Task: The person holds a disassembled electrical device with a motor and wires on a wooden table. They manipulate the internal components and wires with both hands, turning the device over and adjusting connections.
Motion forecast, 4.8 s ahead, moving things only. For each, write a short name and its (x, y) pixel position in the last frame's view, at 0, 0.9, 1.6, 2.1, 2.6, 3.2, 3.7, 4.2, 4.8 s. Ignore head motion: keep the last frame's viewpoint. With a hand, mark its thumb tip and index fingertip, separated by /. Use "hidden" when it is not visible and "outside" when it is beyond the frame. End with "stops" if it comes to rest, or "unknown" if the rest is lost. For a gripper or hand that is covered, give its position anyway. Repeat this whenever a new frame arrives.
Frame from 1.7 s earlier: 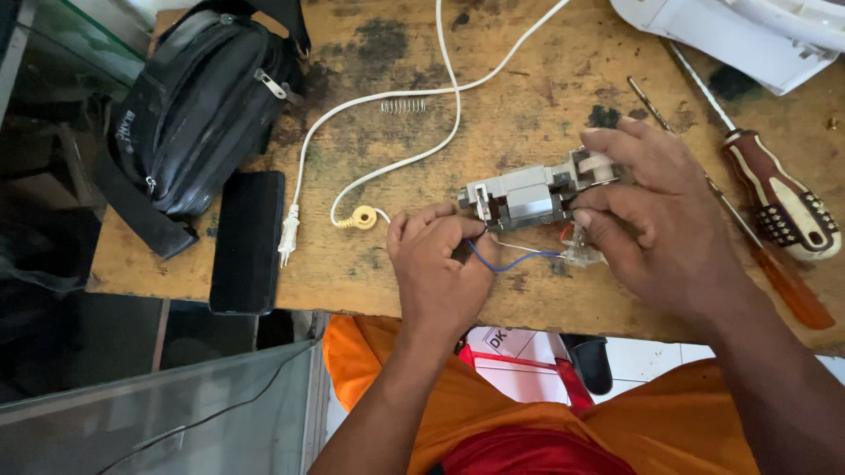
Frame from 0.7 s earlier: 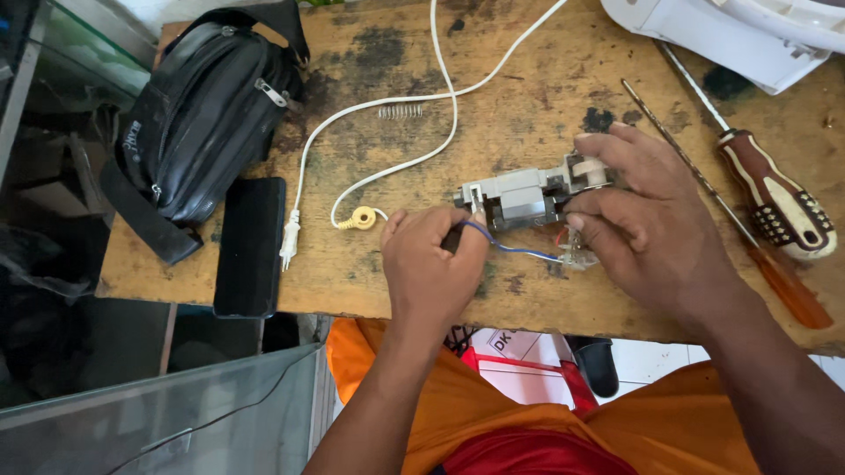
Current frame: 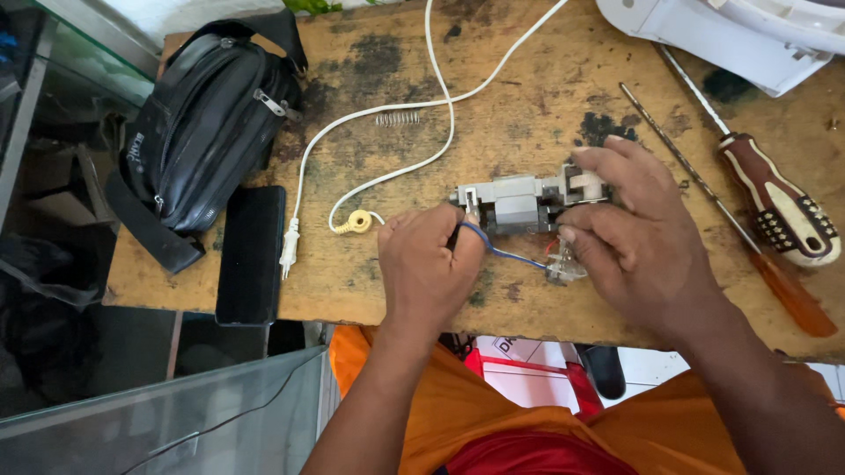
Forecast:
left hand: (460, 231)/(446, 257) (463, 230)/(461, 255) (459, 228)/(451, 257) (454, 237)/(453, 259) (464, 225)/(448, 262) (474, 221)/(460, 186) (484, 215)/(462, 182) stops
right hand: (567, 228)/(566, 220) (595, 198)/(593, 165) (607, 189)/(586, 152) (594, 191)/(589, 163) (619, 179)/(608, 155) (604, 160)/(592, 160) (582, 162)/(600, 184) (581, 154)/(607, 182) (630, 186)/(612, 166)

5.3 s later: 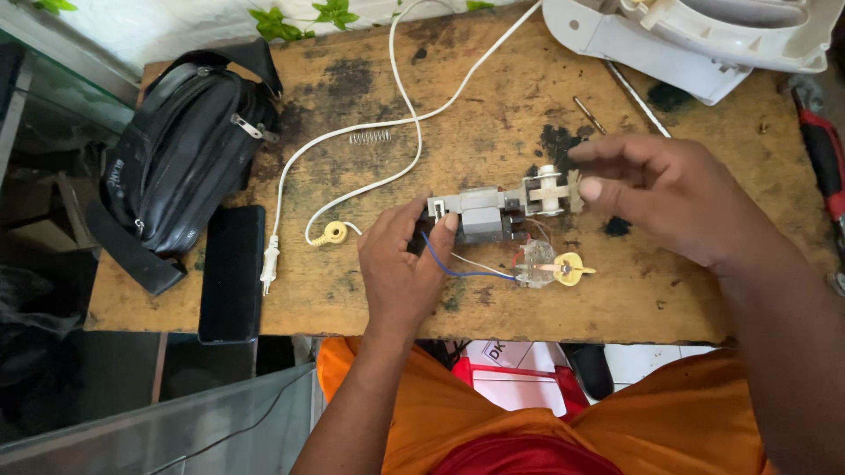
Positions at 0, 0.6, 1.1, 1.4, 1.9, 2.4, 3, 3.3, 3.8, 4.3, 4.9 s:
orange-handled screwdriver: (590, 116) (580, 120) (533, 147) stops
left hand: (450, 223)/(431, 198) (447, 219)/(430, 203) (434, 216)/(431, 196) (432, 209)/(432, 196) (434, 220)/(430, 195) (426, 242)/(421, 233) (437, 236)/(437, 238) (436, 236)/(440, 244) (438, 241)/(439, 244) (440, 243)/(438, 243) (441, 248)/(437, 250)
right hand: (585, 194)/(572, 156) (562, 209)/(557, 162) (563, 214)/(555, 164) (555, 215)/(553, 161) (560, 213)/(550, 153) (555, 203)/(551, 150) (555, 204)/(551, 152) (555, 205)/(550, 153) (592, 214)/(590, 151) (675, 208)/(677, 154) (649, 153)/(643, 147)

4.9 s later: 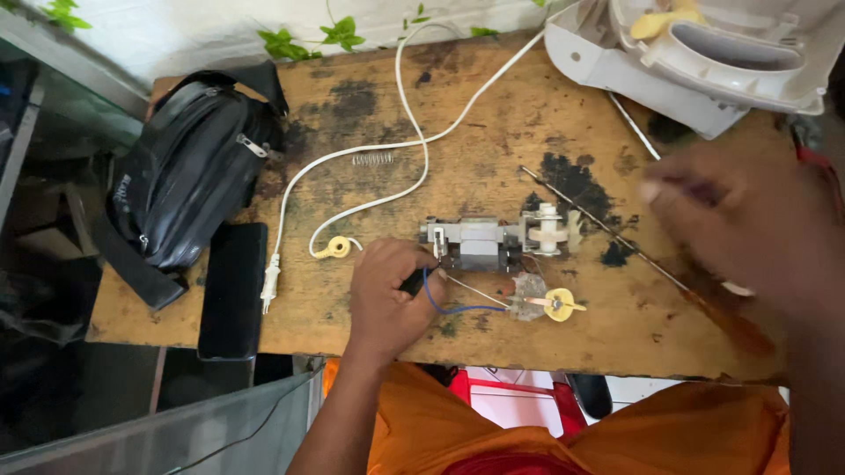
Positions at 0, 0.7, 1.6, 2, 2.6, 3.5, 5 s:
grey electric motor assembly with wires and switch: (490, 241) (491, 243) (497, 220) (494, 212) (494, 216) (498, 215) (490, 217)
left hand: (439, 274)/(436, 276) (443, 258)/(426, 226) (422, 204)/(424, 224) (422, 198)/(421, 219) (494, 232)/(492, 211) (486, 214)/(487, 205) (481, 216)/(483, 205)
right hand: (647, 189)/(641, 182) (575, 253)/(558, 206) (555, 157)/(560, 215) (569, 169)/(572, 176) (534, 208)/(531, 196) (544, 197)/(537, 184) (530, 194)/(519, 200)

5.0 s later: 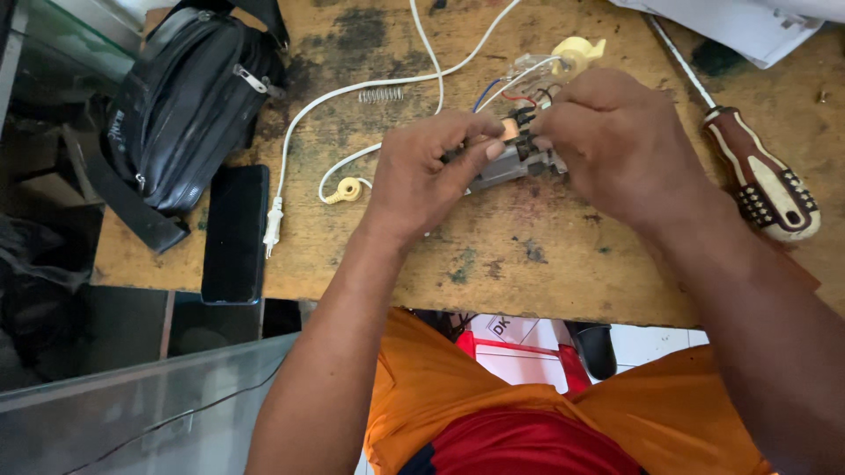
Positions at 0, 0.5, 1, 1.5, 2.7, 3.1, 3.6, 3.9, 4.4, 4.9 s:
left hand: (499, 145)/(502, 133) (498, 144)/(499, 133) (497, 149)/(499, 134) (496, 148)/(497, 137) (495, 149)/(497, 134) (500, 144)/(495, 108) (501, 109)/(505, 92) (501, 106)/(512, 80) (488, 98)/(513, 76) (515, 98)/(517, 70)
right hand: (554, 126)/(541, 132) (566, 134)/(541, 128) (571, 137)/(554, 142) (565, 127)/(543, 142) (562, 123)/(542, 121) (582, 82)/(568, 76) (599, 70)/(582, 70) (587, 85)/(573, 80) (572, 108)/(565, 98) (557, 137)/(557, 127)

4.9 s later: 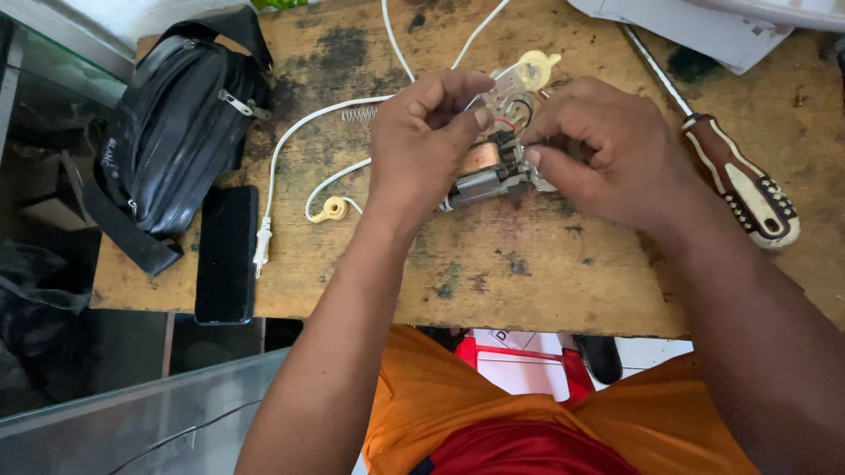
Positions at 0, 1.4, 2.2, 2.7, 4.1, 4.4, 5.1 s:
left hand: (489, 115)/(489, 88) (475, 110)/(477, 66) (480, 183)/(478, 148) (477, 186)/(476, 147) (483, 187)/(472, 140) stops
right hand: (532, 152)/(531, 142) (529, 151)/(522, 136) (528, 155)/(519, 141) (525, 155)/(516, 139) stops

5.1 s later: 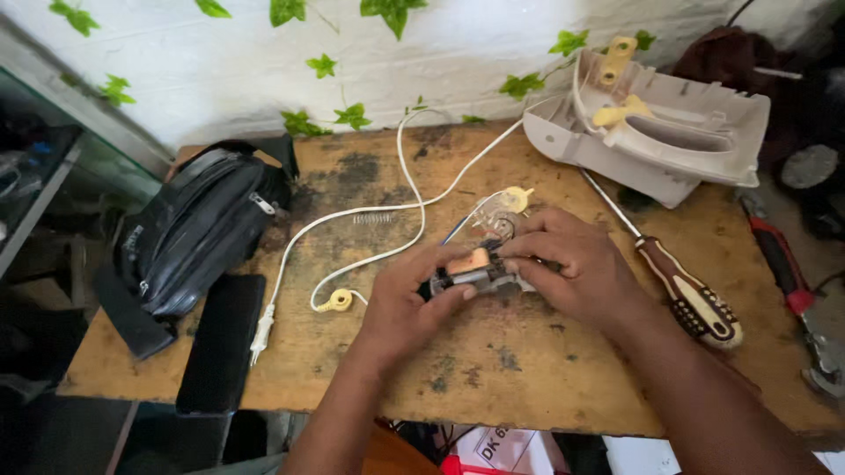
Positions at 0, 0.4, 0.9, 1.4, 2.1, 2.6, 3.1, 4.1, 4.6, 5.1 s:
left hand: (478, 290)/(472, 249) (476, 291)/(469, 252) (472, 293)/(466, 250) (466, 289)/(464, 249) (461, 276)/(459, 240) (462, 272)/(457, 233) (460, 271)/(456, 236) (460, 271)/(458, 238) (459, 267)/(455, 235) (460, 275)/(454, 243)
right hand: (507, 262)/(500, 252) (508, 260)/(501, 252) (506, 264)/(501, 257) (500, 266)/(499, 260) (495, 253)/(497, 245) (494, 248)/(490, 238) (499, 247)/(493, 238) (499, 249)/(501, 246) (506, 242)/(506, 241) (497, 250)/(497, 249)

